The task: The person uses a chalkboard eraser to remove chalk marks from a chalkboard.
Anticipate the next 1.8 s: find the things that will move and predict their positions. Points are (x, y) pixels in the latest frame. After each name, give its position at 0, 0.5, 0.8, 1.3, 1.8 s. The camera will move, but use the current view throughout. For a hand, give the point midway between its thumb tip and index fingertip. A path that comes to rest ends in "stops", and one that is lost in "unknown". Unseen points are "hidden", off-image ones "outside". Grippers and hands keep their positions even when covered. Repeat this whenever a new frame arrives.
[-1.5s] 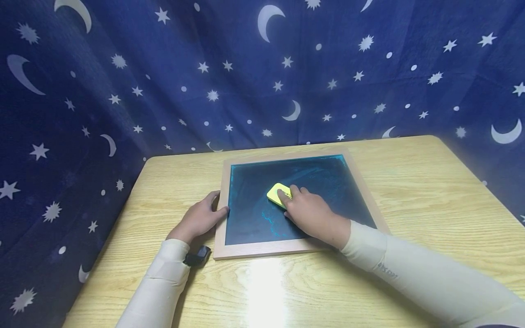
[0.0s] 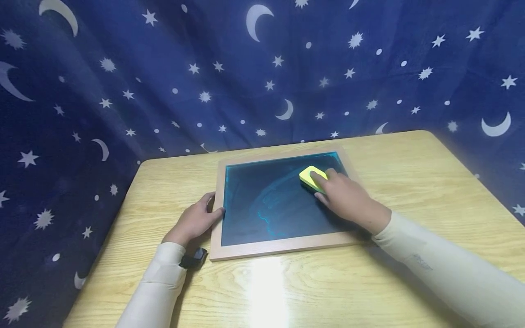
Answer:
yellow chalkboard eraser: (314, 179) (349, 174) (366, 174) (377, 175) (381, 182)
right hand: (316, 186) (352, 180) (369, 178) (380, 180) (384, 189)

